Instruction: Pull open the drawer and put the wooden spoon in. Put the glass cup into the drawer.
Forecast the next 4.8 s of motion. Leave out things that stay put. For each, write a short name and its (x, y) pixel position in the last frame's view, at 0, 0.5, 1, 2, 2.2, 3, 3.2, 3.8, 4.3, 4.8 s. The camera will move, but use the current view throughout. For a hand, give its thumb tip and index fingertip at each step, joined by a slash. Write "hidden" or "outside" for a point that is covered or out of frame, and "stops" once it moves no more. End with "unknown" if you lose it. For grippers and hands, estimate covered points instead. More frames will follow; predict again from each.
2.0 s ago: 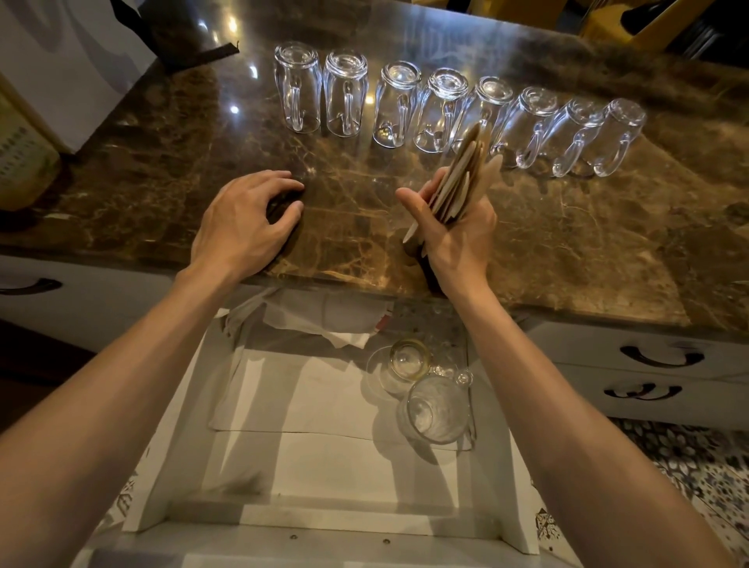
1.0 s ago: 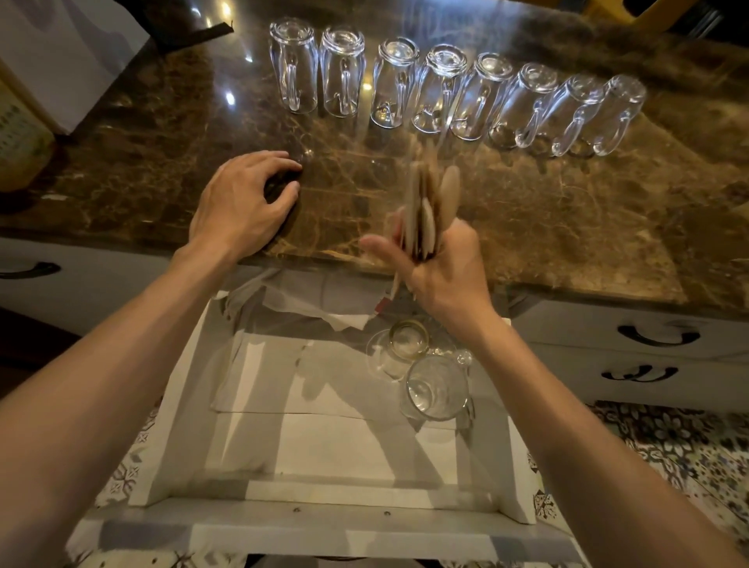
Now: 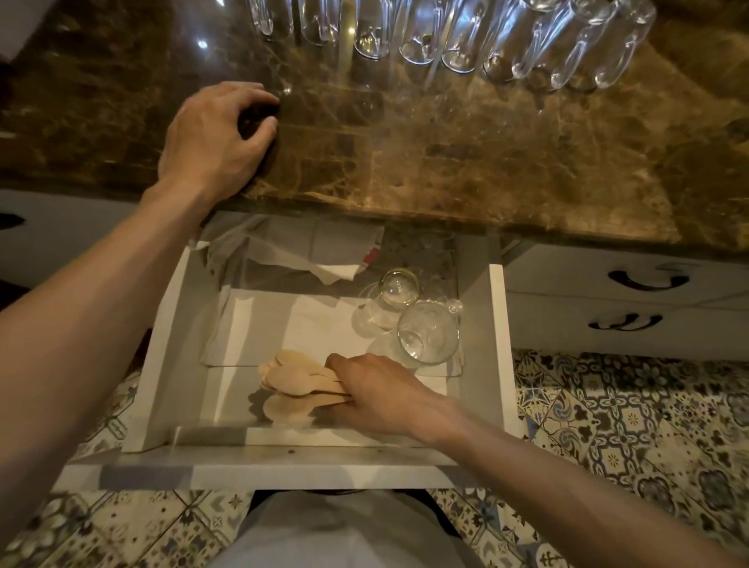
bundle of wooden spoons: (314, 389) (376, 403) (397, 405) (406, 393) stops
small handled glass cup: (272, 12) (272, 12) (272, 12) (272, 12) (272, 12) (272, 12) (272, 12) outside outside (204, 71)
small handled glass cup: (320, 16) (320, 16) (320, 16) (320, 16) (320, 16) (320, 16) (320, 16) outside (316, 3) (290, 96)
left hand: (275, 115)/(273, 88) (273, 117)/(271, 89) (274, 117)/(270, 89) (274, 114)/(275, 91) (275, 117)/(275, 92) outside outside outside (241, 17)/outside (191, 130)/(183, 95)
right hand: (320, 408)/(337, 382) (391, 413)/(390, 399) (415, 412)/(414, 393) (392, 386)/(408, 379) (356, 279)/(370, 276) outside outside (298, 6)/(308, 17) (297, 30)/(309, 34) (276, 150)/(289, 144)

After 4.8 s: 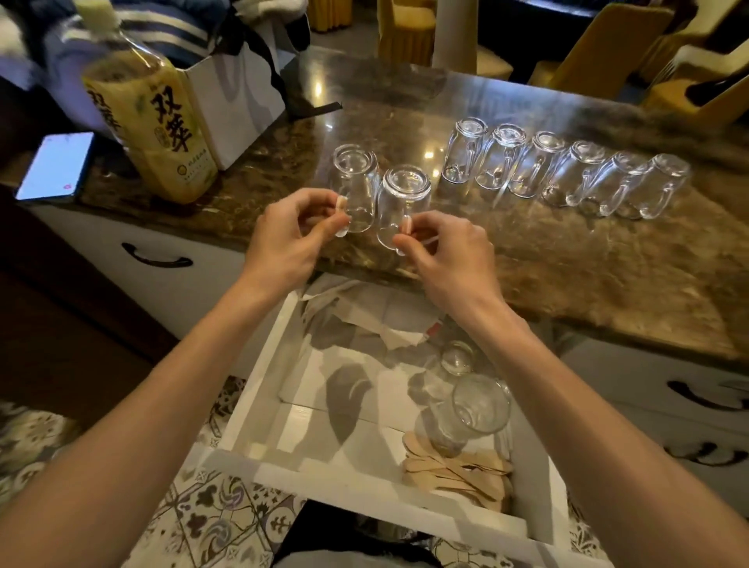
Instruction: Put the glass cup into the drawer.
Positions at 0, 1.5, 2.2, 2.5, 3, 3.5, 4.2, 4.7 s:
small handled glass cup: (355, 187) (331, 325) (326, 316) (324, 316) (329, 321) stops
small handled glass cup: (403, 205) (365, 338) (355, 330) stops
left hand: (344, 219)/(344, 200) (331, 347)/(328, 342) (324, 337)/(324, 332) (324, 336)/(323, 331) (353, 344)/(337, 335) (461, 184)/(465, 182) (472, 163)/(467, 155) (475, 162)/(468, 155)
right hand: (392, 237)/(399, 233) (350, 363)/(355, 364) (342, 356)/(348, 355) (340, 355)/(347, 355) (357, 361)/(366, 352) (480, 214)/(486, 203) (498, 171)/(506, 165) (490, 166)/(494, 166)

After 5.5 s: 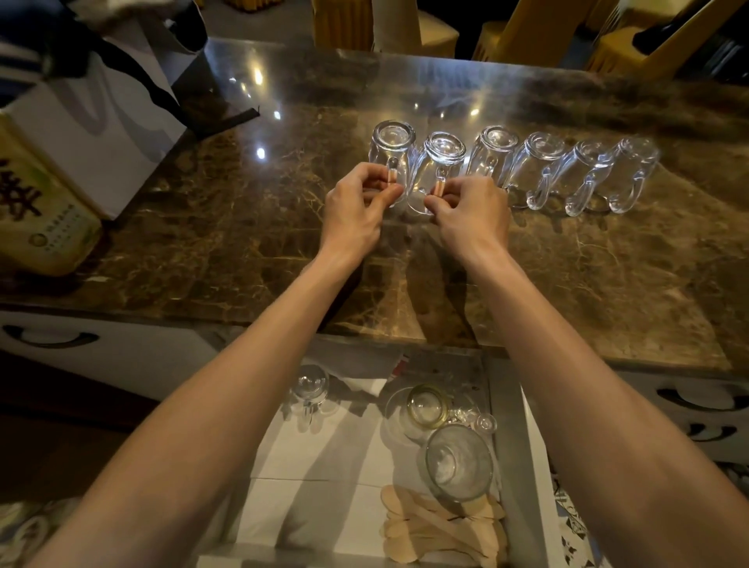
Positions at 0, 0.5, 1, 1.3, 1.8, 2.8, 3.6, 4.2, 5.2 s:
small handled glass cup: (391, 158) (361, 189) (292, 304) (273, 374) (322, 425) (342, 405) (342, 402) (331, 405) (331, 405)
small handled glass cup: (438, 169) (417, 203) (360, 310) (345, 379) (361, 449) (381, 413) (385, 401) (371, 409) (371, 409)
left hand: (398, 187)/(391, 173) (365, 225)/(358, 212) (300, 343)/(298, 327) (282, 420)/(279, 400) (324, 450)/(320, 439) (348, 427)/(344, 422) (350, 423)/(342, 417) (356, 439)/(345, 411) (480, 184)/(470, 178)
right hand: (425, 194)/(428, 196) (403, 235)/(405, 242) (355, 347)/(359, 345) (338, 428)/(338, 420) (350, 481)/(355, 486) (371, 439)/(369, 442) (371, 411)/(371, 406) (352, 425)/(365, 420) (547, 210)/(564, 197)

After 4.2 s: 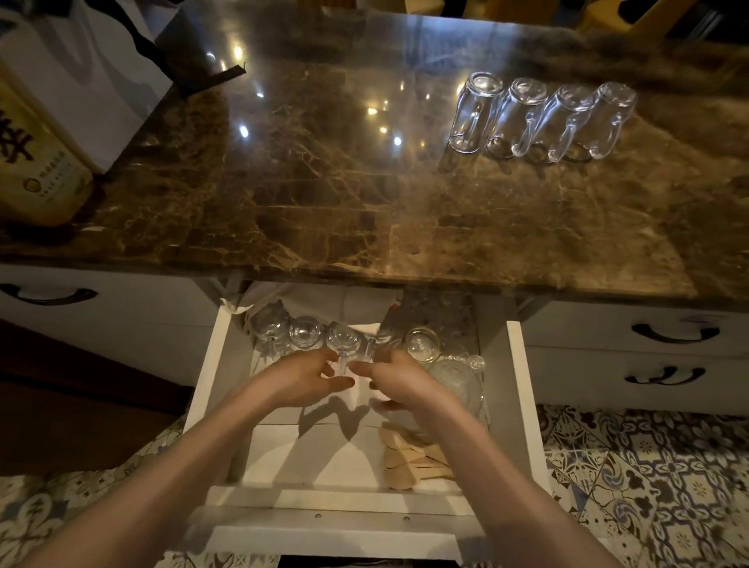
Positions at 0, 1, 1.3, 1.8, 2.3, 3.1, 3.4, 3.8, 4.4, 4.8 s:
small handled glass cup: (475, 112) (475, 112) (475, 112) (479, 105) (479, 111) (405, 142) (341, 183) (271, 271) (287, 383) (282, 372)
small handled glass cup: (517, 118) (517, 118) (517, 118) (520, 114) (521, 119) (455, 145) (397, 180) (333, 260) (333, 367) (326, 377)
left hand: (354, 377)/(343, 356) (466, 125)/(457, 121) (477, 127)/(467, 117) (491, 131)/(482, 118) (481, 144)/(479, 129) (406, 182)/(403, 164) (347, 227)/(342, 212) (279, 330)/(273, 310) (292, 429)/(287, 412) (294, 415)/(286, 405)
right hand: (350, 361)/(362, 360) (530, 148)/(547, 139) (520, 143)/(534, 131) (519, 132)/(518, 135) (517, 140)/(509, 147) (453, 172)/(448, 177) (401, 211)/(395, 211) (342, 299)/(339, 298) (343, 408)/(338, 403) (324, 419)/(327, 421)

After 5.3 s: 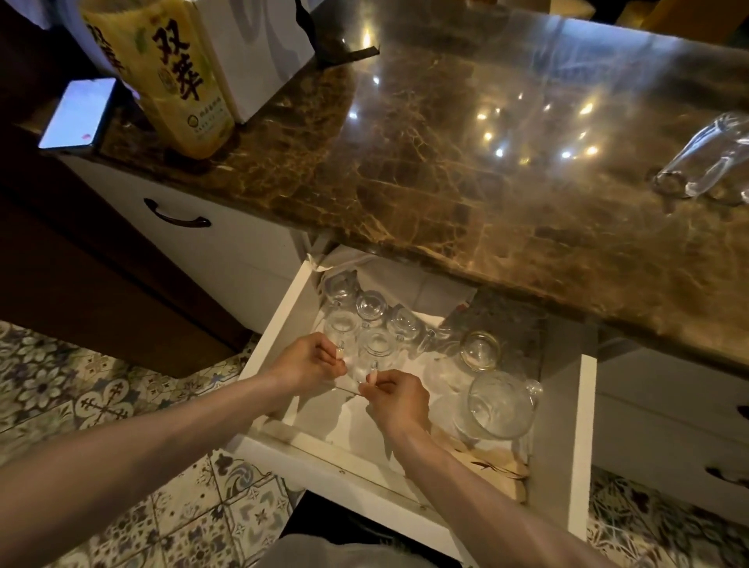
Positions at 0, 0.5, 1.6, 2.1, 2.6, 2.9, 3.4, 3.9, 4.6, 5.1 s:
small handled glass cup: (706, 157) (706, 157) (706, 157) (706, 157) (706, 157) (706, 157) (710, 149) (709, 150) (693, 146) (630, 169)
small handled glass cup: (738, 182) (738, 182) (738, 182) (738, 182) (738, 182) (738, 182) outside outside (745, 162) (696, 175)
left hand: (340, 372)/(334, 358) (337, 376)/(327, 367) (381, 350)/(366, 343) (646, 245)/(639, 246) (737, 165)/(724, 160) (716, 184)/(695, 175) (735, 176)/(723, 167) (720, 181)/(713, 170) (704, 176)/(700, 165) (636, 209)/(635, 194)
right hand: (357, 385)/(361, 384) (355, 383)/(359, 375) (398, 395)/(397, 402) (637, 300)/(618, 297) outside outside outside outside/(748, 183) outside/(737, 187) (699, 205)/(692, 200)

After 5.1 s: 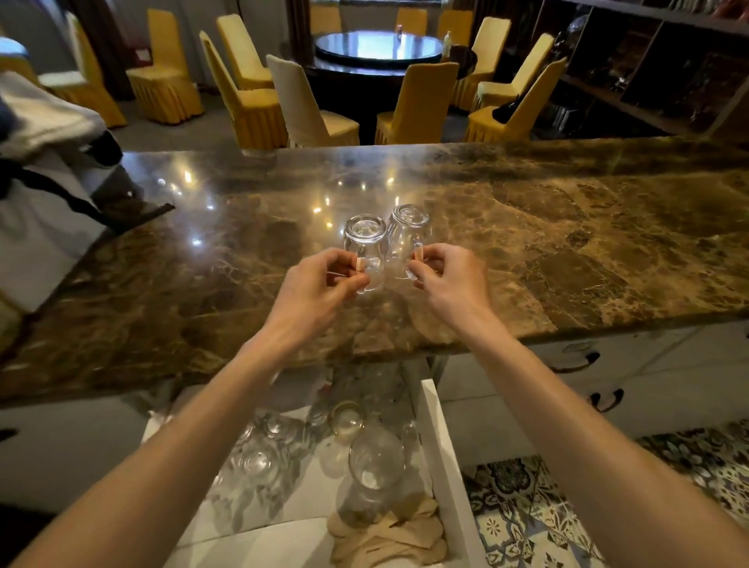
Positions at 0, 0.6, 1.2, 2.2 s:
small handled glass cup: (365, 249) (282, 363) (266, 478) (277, 513)
small handled glass cup: (408, 238) (334, 343) (314, 453) (315, 456)
left hand: (368, 279)/(366, 269) (277, 417)/(276, 398) (262, 528)/(260, 514) (238, 546)/(252, 536)
right hand: (408, 260)/(406, 257) (342, 378)/(340, 364) (313, 492)/(315, 484) (308, 488)/(309, 483)

